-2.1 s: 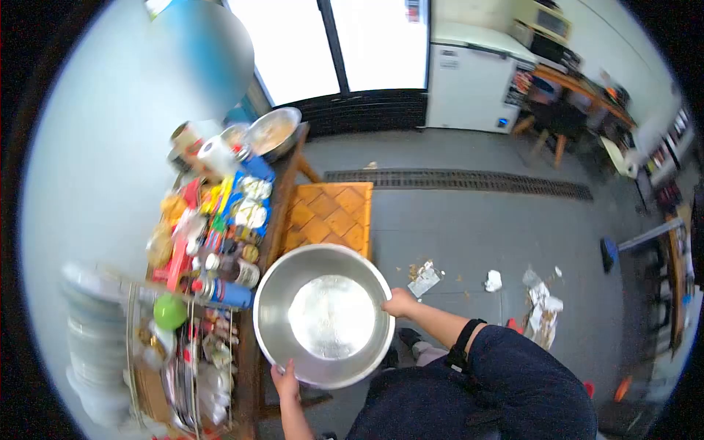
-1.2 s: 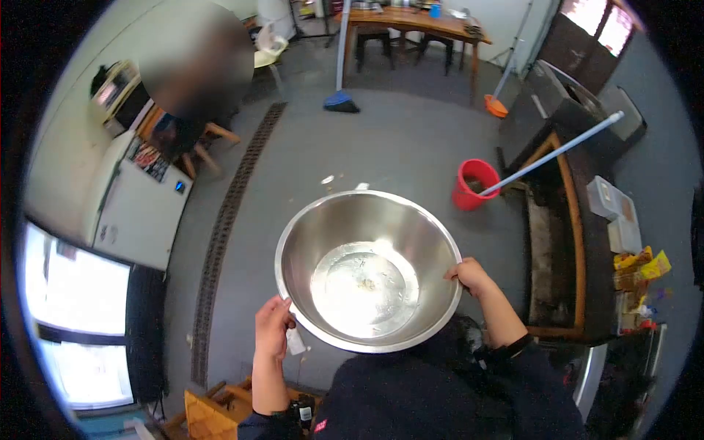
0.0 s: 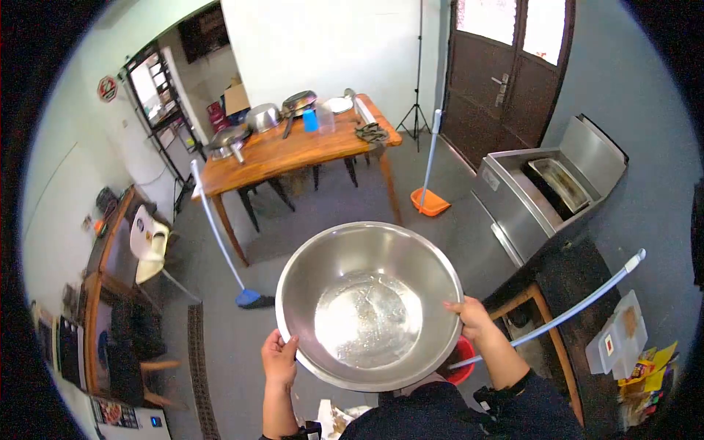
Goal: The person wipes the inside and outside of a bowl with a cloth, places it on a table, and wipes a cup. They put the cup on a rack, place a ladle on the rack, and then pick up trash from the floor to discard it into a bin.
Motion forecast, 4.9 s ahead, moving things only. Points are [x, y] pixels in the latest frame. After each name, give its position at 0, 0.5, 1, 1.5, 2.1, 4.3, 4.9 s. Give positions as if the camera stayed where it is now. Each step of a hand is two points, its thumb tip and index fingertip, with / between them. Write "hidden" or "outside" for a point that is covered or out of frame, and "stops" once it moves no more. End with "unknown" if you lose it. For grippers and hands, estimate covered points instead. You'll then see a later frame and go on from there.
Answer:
large stainless steel bowl: [370, 307] [396, 160] [457, 77] [536, 79] [572, 108] [396, 84] [294, 143]
left hand: [294, 338]/[291, 329] [335, 174]/[335, 172] [364, 115]/[365, 113] [394, 110]/[394, 110] [439, 109]/[438, 109] [350, 112]/[342, 109] [276, 155]/[270, 157]
right hand: [446, 303]/[442, 300] [457, 167]/[456, 160] [495, 91]/[501, 85] [561, 94]/[564, 92] [592, 127]/[593, 128] [442, 70]/[443, 70] [329, 120]/[326, 120]

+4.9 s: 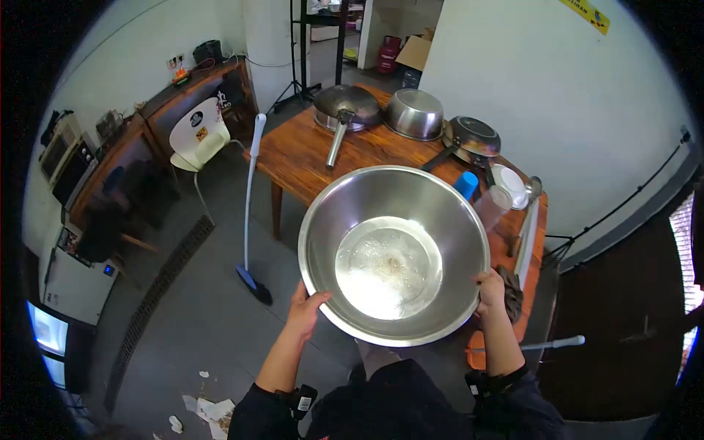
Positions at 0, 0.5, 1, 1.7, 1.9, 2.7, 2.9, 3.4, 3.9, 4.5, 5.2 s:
large stainless steel bowl: [394, 257] [387, 197] [398, 203] [399, 205] [399, 205] [399, 205] [399, 205] [394, 210] [394, 219] [399, 218] [401, 218]
olive green cloth: [510, 293] [510, 293] [510, 293] [500, 297] [513, 297] [408, 267] [463, 265] [464, 206] [401, 201] [401, 217] [392, 210]
left hand: [328, 294]/[323, 273] [339, 214]/[333, 204] [345, 224]/[338, 214] [328, 251]/[305, 251] [336, 262]/[310, 254] [457, 289]/[452, 255] [466, 299]/[466, 248] [354, 181]/[333, 167] [345, 176]/[332, 159] [338, 181]/[336, 163] [338, 183]/[335, 163]
right hand: [475, 276]/[473, 267] [448, 218]/[447, 212] [458, 219]/[455, 220] [512, 305]/[515, 291] [530, 291]/[533, 281] [505, 265]/[471, 249] [494, 243]/[464, 235] [470, 183]/[468, 175] [410, 192]/[415, 172] [379, 219]/[404, 196] [367, 207]/[392, 186]

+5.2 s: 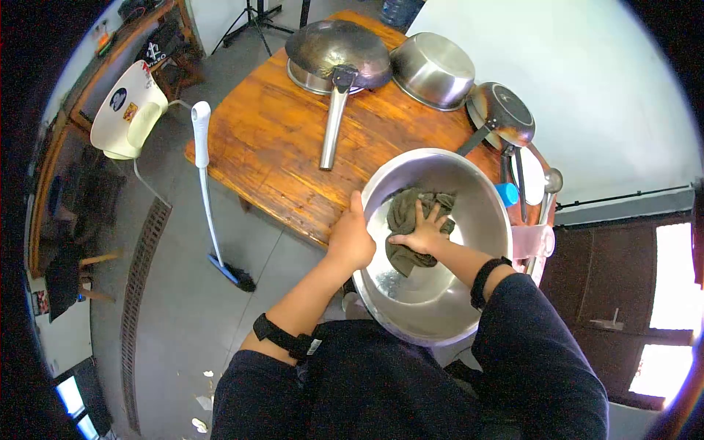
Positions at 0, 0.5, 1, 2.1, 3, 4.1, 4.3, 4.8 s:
large stainless steel bowl: [431, 246] [432, 244] [432, 247] [430, 244] [427, 246] [405, 252] [401, 257] [396, 261]
olive green cloth: [416, 227] [388, 279] [454, 283] [430, 250] [398, 319] [426, 345] [436, 339] [431, 345]
left hand: [364, 236]/[352, 194] [364, 232]/[350, 195] [365, 233]/[355, 191] [361, 230]/[347, 207] [372, 221]/[360, 200] [370, 334]/[363, 328] [352, 329]/[345, 327] [333, 335]/[335, 338]
right hand: [393, 242]/[421, 202] [398, 298]/[375, 272] [457, 282]/[452, 282] [449, 272]/[440, 263] [408, 358]/[404, 322] [453, 357]/[440, 340] [463, 347]/[448, 334] [456, 351]/[441, 339]

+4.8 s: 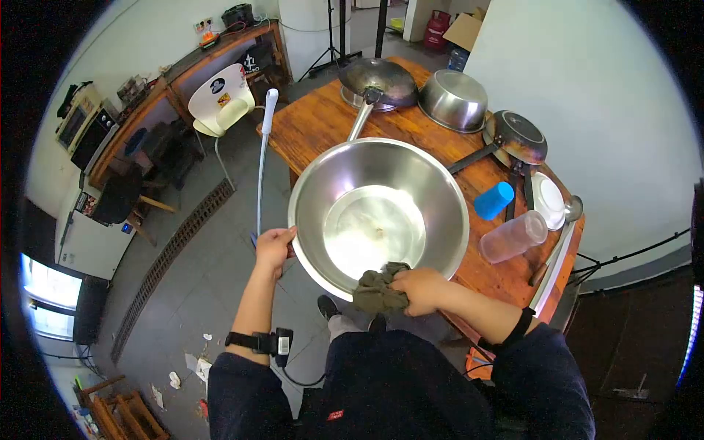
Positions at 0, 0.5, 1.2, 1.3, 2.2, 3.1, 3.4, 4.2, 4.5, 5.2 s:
large stainless steel bowl: [378, 222] [376, 219] [380, 224] [382, 224] [400, 225] [395, 222] [401, 212] [382, 230] [339, 152] [251, 159]
olive green cloth: [381, 289] [381, 284] [375, 293] [374, 294] [377, 291] [490, 235] [544, 234] [414, 135] [291, 165] [478, 186]
left hand: [294, 229]/[296, 237] [297, 234]/[296, 230] [308, 259]/[303, 263] [317, 272]/[312, 274] [326, 265]/[323, 268] [373, 305]/[374, 288] [379, 287]/[370, 284] [279, 273]/[298, 274] [209, 260]/[232, 233] [140, 318]/[147, 273]
right hand: [407, 308]/[395, 291] [407, 306]/[395, 287] [405, 314]/[393, 298] [403, 312]/[391, 296] [403, 317]/[391, 298] [506, 235]/[510, 222] [573, 241]/[574, 227] [391, 265]/[349, 211] [354, 365]/[328, 347] [454, 199]/[466, 154]

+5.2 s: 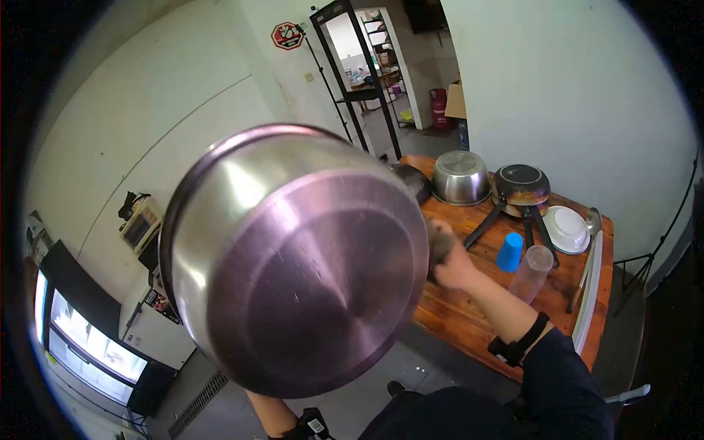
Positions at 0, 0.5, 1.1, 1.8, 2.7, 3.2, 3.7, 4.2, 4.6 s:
large stainless steel bowl: [297, 262] [332, 278] [330, 260] [381, 163] [466, 168] [467, 178] [468, 184] [464, 188] [464, 190]
olive green cloth: [439, 246] [408, 226] [444, 300] [451, 311] [450, 315] [451, 308] [452, 319] [450, 315] [450, 308]
left hand: [230, 345]/[238, 322] [248, 349]/[265, 331] [251, 331]/[262, 316] [314, 212]/[328, 203] [420, 184]/[435, 185] [424, 192]/[438, 192] [426, 198]/[439, 197] [425, 203]/[435, 202] [420, 205]/[423, 207]
right hand: [425, 261]/[422, 229] [410, 260]/[406, 230] [459, 319]/[458, 301] [474, 326]/[482, 318] [462, 322]/[475, 314] [463, 316]/[473, 305] [464, 327]/[476, 321] [464, 325]/[476, 316] [464, 317]/[474, 304]

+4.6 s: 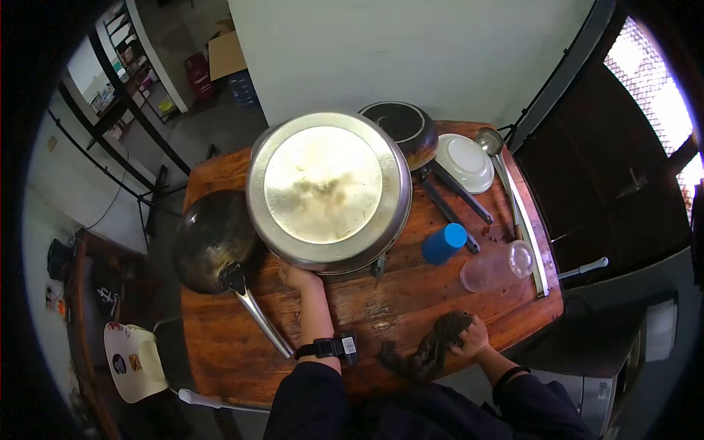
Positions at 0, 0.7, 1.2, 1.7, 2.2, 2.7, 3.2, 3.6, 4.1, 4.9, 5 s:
large stainless steel bowl: [329, 191] [336, 208] [334, 217] [336, 230] [344, 250] [349, 259] [359, 265] [359, 281] stops
olive green cloth: [429, 350] [428, 349] [428, 350] [427, 348] [427, 351] [427, 351] [425, 350] [428, 354] [444, 372] [431, 355] [431, 355]
left hand: [281, 257]/[281, 251] [287, 270]/[284, 268] [281, 275]/[285, 270] [278, 287]/[288, 279] [290, 309]/[292, 303] [291, 310]/[296, 306] [277, 309]/[287, 302] [291, 354]/[299, 337] outside [331, 394]/[320, 394] [312, 376]/[297, 380]
right hand: [451, 347]/[451, 329] [450, 344]/[453, 330] [451, 346]/[454, 330] [451, 345]/[455, 328] [453, 346]/[455, 334] [452, 346]/[457, 332] [453, 346]/[458, 331] [459, 351]/[461, 333] [475, 349]/[470, 341] [442, 313]/[438, 310] [437, 308]/[434, 305]

